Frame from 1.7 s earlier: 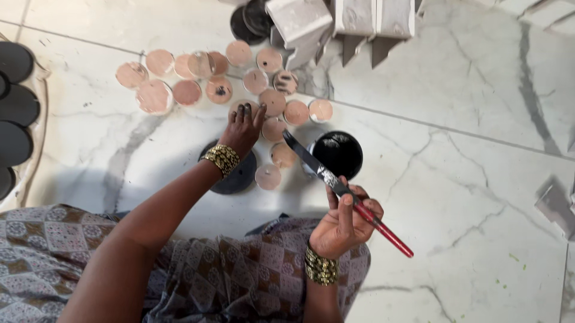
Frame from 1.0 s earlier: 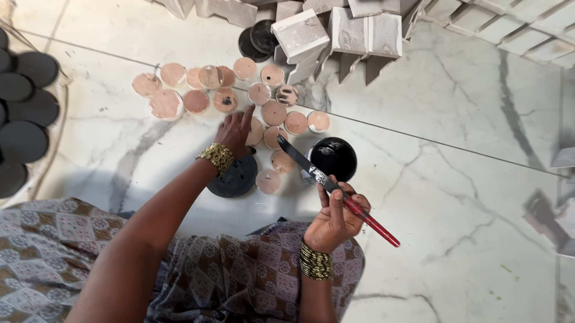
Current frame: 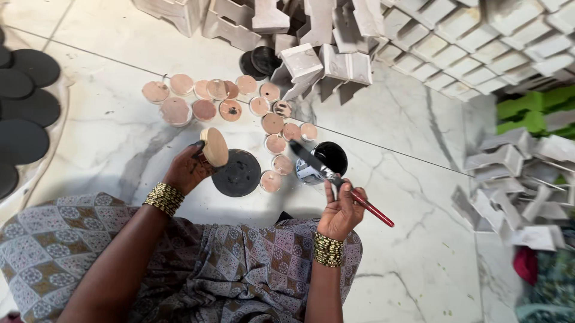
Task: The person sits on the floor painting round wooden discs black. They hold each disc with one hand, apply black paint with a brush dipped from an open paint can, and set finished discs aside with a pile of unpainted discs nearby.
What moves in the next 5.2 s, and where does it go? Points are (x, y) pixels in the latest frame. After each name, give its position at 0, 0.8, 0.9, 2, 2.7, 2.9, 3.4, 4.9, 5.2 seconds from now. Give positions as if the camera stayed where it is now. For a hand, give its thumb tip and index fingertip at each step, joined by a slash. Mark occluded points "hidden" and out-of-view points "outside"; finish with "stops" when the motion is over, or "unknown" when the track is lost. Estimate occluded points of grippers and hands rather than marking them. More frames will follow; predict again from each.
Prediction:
red-handled paintbrush: (341, 184) (296, 201) (305, 191) (310, 179) (291, 177) (284, 178) (280, 179) (286, 177) (275, 175)
round wooden disc: (215, 147) (227, 145) (229, 149) (233, 172) stops
left hand: (197, 141)/(213, 141) (201, 142)/(219, 138) (206, 143)/(226, 140) (231, 178)/(223, 141) (226, 192)/(216, 140) stops
right hand: (348, 185)/(356, 187) (285, 203)/(307, 198) (302, 195)/(325, 187) (306, 177)/(320, 177) (279, 176)/(296, 172) (276, 175)/(292, 170) (264, 181)/(280, 172) (268, 178)/(286, 170) (257, 178)/(272, 169)

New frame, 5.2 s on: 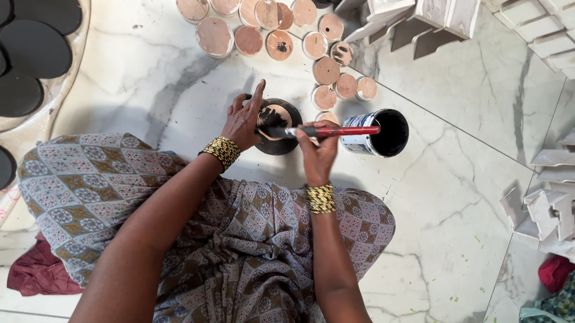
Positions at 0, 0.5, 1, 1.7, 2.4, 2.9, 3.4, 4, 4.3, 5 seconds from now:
red-handled paintbrush: (319, 132) (339, 140) (347, 142) (320, 133) (315, 132) (347, 138) (342, 141) (366, 145) (461, 161) (415, 150)
right hand: (298, 132)/(317, 124) (316, 135)/(334, 131) (325, 135)/(347, 132) (296, 135)/(313, 125) (293, 131)/(312, 123) (323, 135)/(341, 129) (317, 137)/(339, 130) (342, 132)/(365, 133) (434, 142)/(456, 145) (394, 139)/(411, 137)

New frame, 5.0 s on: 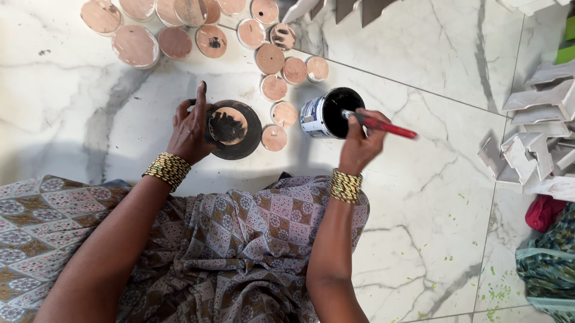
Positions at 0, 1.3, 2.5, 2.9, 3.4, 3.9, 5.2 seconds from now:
red-handled paintbrush: (376, 124) (295, 132) (293, 123) (298, 121) (281, 120) (285, 124) (298, 135)
left hand: (218, 148)/(198, 85) (212, 138)/(201, 79) (214, 139)/(197, 78) (215, 139)/(192, 76) (202, 128)/(181, 69) (196, 123)/(173, 67) (199, 125)/(177, 69)
right hand: (353, 116)/(369, 111) (274, 135)/(288, 124) (276, 122)/(294, 113) (282, 120)/(299, 113) (263, 122)/(281, 112) (266, 131)/(280, 118) (275, 138)/(289, 128)

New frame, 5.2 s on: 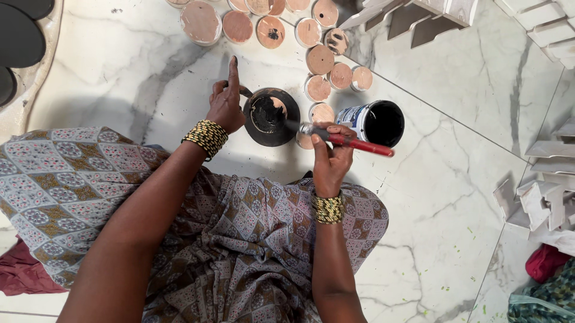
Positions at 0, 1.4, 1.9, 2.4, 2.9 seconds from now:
red-handled paintbrush: (338, 138) (334, 128) (340, 134) (339, 139) (306, 132)
right hand: (314, 136)/(331, 130) (311, 120)/(332, 115) (316, 129)/(335, 122) (317, 133)/(334, 128) (288, 130)/(301, 123)

